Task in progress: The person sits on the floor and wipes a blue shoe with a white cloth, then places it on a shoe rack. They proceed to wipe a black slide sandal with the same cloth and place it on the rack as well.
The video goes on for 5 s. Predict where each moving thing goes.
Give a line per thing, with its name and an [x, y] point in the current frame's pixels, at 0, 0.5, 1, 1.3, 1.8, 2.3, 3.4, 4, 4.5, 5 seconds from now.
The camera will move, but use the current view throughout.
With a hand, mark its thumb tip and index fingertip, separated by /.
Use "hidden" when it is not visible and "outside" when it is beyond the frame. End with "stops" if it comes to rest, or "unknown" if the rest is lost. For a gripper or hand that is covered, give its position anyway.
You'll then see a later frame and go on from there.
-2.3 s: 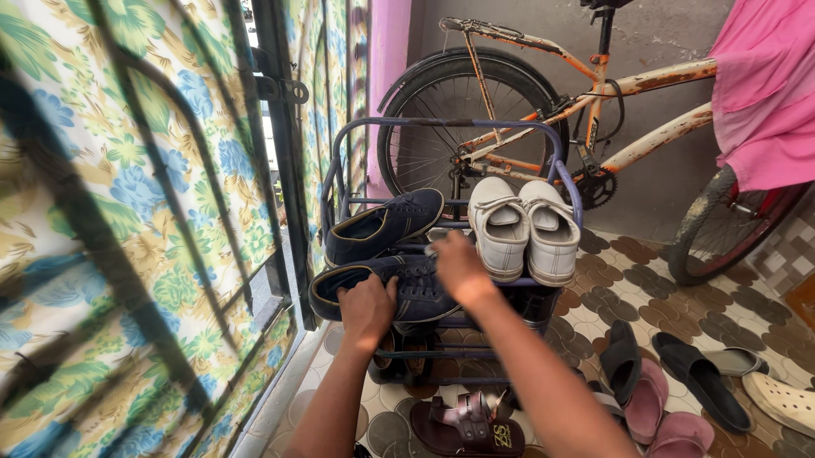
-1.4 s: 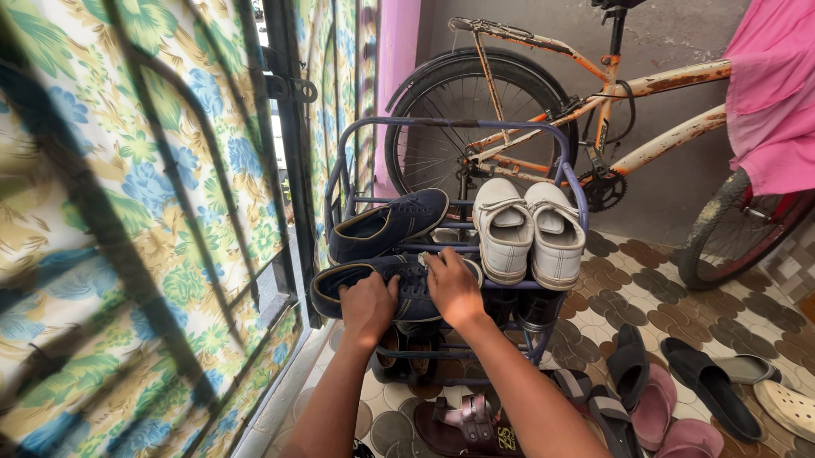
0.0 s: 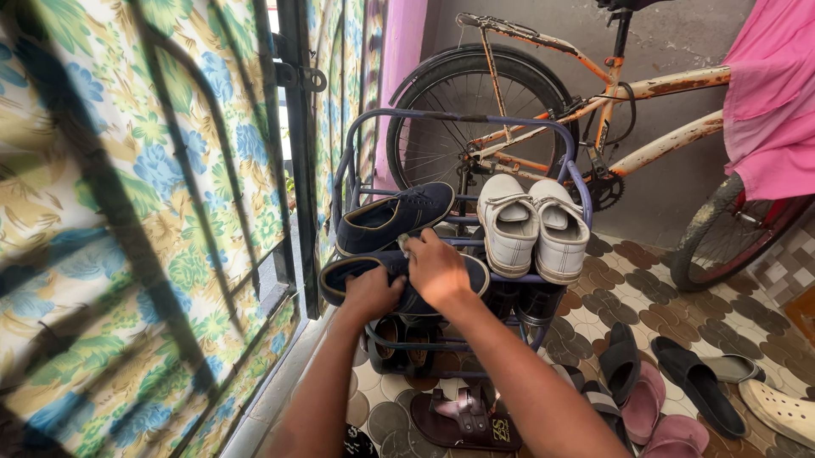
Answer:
navy blue sneaker: [400, 280] [417, 300] [466, 298] [461, 302] [462, 307] [473, 316] [444, 332] [446, 323] [446, 328] [462, 344]
white cloth: [405, 242] [458, 294] [468, 324] [506, 316] [545, 305] [525, 313] [499, 317] [586, 342] [614, 325] [580, 301]
left hand: [402, 282]/[389, 284] [408, 290]/[414, 296] [438, 297]/[459, 314] [449, 307]/[454, 304] [435, 313]/[453, 316] [442, 319]/[468, 332] [494, 380]/[489, 366] [453, 343]/[449, 334] [428, 327]/[433, 327] [423, 336]/[439, 334]
right hand: [412, 263]/[407, 256] [455, 292]/[452, 276] [464, 326]/[468, 317] [499, 315]/[504, 307] [528, 306]/[531, 304] [518, 312]/[523, 310] [499, 314]/[502, 312] [579, 333]/[585, 334] [609, 321]/[613, 315] [583, 290]/[586, 286]

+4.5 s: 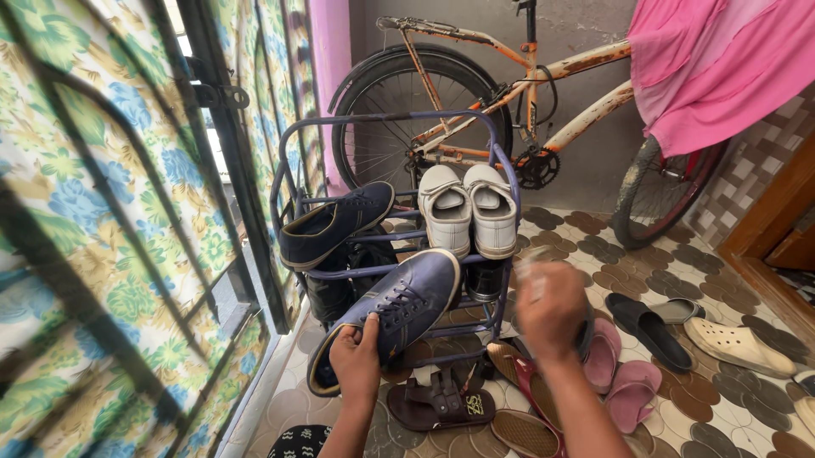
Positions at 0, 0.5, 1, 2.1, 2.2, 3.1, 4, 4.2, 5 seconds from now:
navy blue sneaker: [388, 313] [410, 326] [352, 287] [438, 400] [440, 400] [447, 365] [472, 316] stops
white cloth: [530, 277] [497, 262] [456, 308] [479, 436] [474, 437] hidden [473, 344] [475, 347] [465, 353]
left hand: [371, 316]/[377, 314] [372, 326]/[387, 321] [342, 300]/[359, 286] [413, 393]/[429, 396] [418, 390]/[432, 391] [421, 288]/[407, 262] [428, 250]/[406, 255] [428, 252]/[408, 255] [418, 264]/[406, 256]
right hand: [525, 275]/[527, 268] [498, 252]/[500, 248] [464, 317]/[464, 313] [470, 413]/[472, 414] [458, 417]/[461, 413] [447, 404]/[456, 390] [472, 343]/[477, 330] [475, 345]/[481, 332] [467, 331]/[465, 325]

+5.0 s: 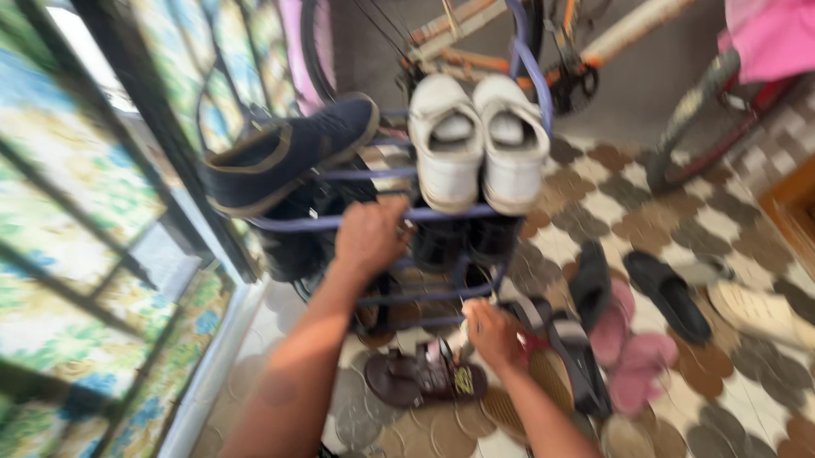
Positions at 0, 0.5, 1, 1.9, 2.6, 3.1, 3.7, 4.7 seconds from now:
navy blue sneaker: [290, 153] [290, 153] [291, 167] [504, 422] [455, 321] [445, 304] [442, 298] [454, 309]
white cloth: [466, 333] hidden hidden outside hidden hidden hidden [470, 354]
left hand: [413, 228]/[398, 216] [405, 232]/[399, 219] [406, 250]/[396, 231] [390, 241]/[400, 214] [425, 235]/[397, 225] [433, 231]/[395, 233] [432, 231]/[399, 224] [433, 233]/[396, 231]
right hand: [470, 307]/[468, 300] [299, 184]/[252, 144] [205, 238]/[239, 194] [528, 450]/[536, 418] [466, 362]/[468, 360] [458, 335]/[455, 327] [452, 326]/[451, 319] [466, 345]/[472, 335]

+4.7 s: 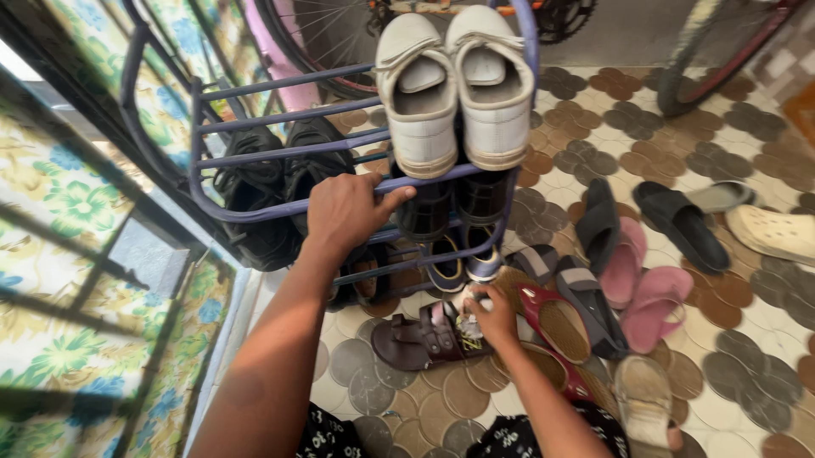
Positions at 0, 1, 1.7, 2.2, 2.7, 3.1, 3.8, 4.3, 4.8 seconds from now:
white cloth: [472, 312] [532, 374] [562, 349] [590, 358] [684, 175] [704, 118] [598, 343] [590, 385] [554, 371]
black slide sandal: [597, 224] [597, 224] [597, 224] [597, 224] [597, 224] [579, 98] [493, 296] [544, 293] [524, 283]
black slide sandal: [680, 225] [680, 225] [680, 225] [680, 225] [680, 225] [768, 46] [617, 286] outside hidden
left hand: [414, 194]/[375, 195] [527, 372]/[515, 347] [540, 356]/[546, 349] [533, 384]/[537, 375] [595, 226]/[580, 196] [632, 167]/[585, 68] [517, 356]/[456, 292] [499, 316]/[527, 332] [487, 319]/[502, 306]
right hand: [468, 302]/[474, 292] [544, 345]/[541, 357] [552, 347]/[550, 328] [574, 343]/[574, 352] [670, 166]/[693, 143] [712, 66]/[724, 49] [603, 304]/[593, 289] [553, 372]/[594, 321] [532, 356]/[570, 325]

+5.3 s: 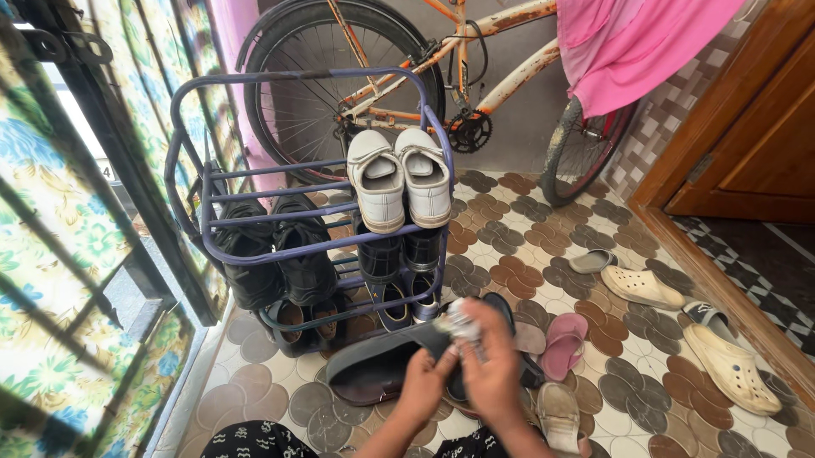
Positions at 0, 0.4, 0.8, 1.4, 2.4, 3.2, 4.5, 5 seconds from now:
white cloth: [458, 324] [443, 343] [465, 334] [453, 339] [473, 332] [442, 328] [445, 327] [450, 321]
black slide sandal: [395, 355] [400, 351] [406, 343] [400, 327] [382, 343] [394, 367] [378, 353] [374, 345]
left hand: [453, 349]/[458, 345] [450, 374]/[451, 368] [440, 380]/[449, 359] [437, 370]/[434, 364] [413, 344]/[416, 343] [396, 341]/[408, 340] [386, 322]/[404, 325] [386, 317]/[400, 320]
right hand: [465, 344]/[471, 313] [456, 352]/[448, 333] [471, 347]/[462, 331] [472, 334]/[458, 323] [482, 327]/[475, 308] [462, 366]/[447, 338] [449, 357]/[440, 339] [447, 354]/[437, 329]

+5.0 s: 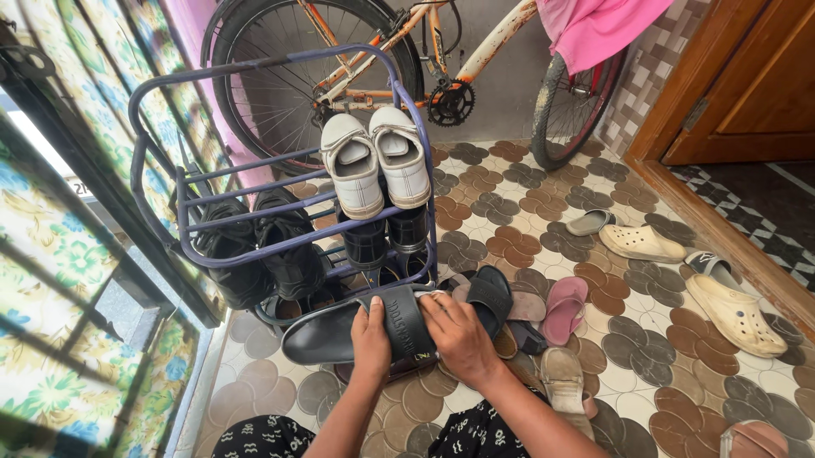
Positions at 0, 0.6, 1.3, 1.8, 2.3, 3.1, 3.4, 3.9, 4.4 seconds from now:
white cloth: [434, 296] [439, 337] [386, 298] [454, 337] [440, 273] [391, 301] [365, 276] [398, 308] [385, 307]
black slide sandal: [363, 328] [331, 321] [366, 334] [355, 328] [367, 331] [373, 302] [356, 304] [367, 311] [382, 273]
left hand: [373, 299]/[388, 300] [345, 300]/[356, 298] [429, 341]/[425, 314] [406, 331]/[399, 311] [421, 337]/[413, 297] [332, 289]/[375, 278] [342, 296]/[375, 273] [376, 307]/[411, 306] [338, 275]/[368, 261]
right hand: [434, 329]/[422, 306] [467, 337]/[448, 332] [405, 303]/[402, 296] [454, 319]/[447, 317] [411, 305]/[399, 292] [395, 326]/[392, 305] [379, 306]/[366, 275] [379, 302]/[389, 285] [379, 314]/[373, 287]

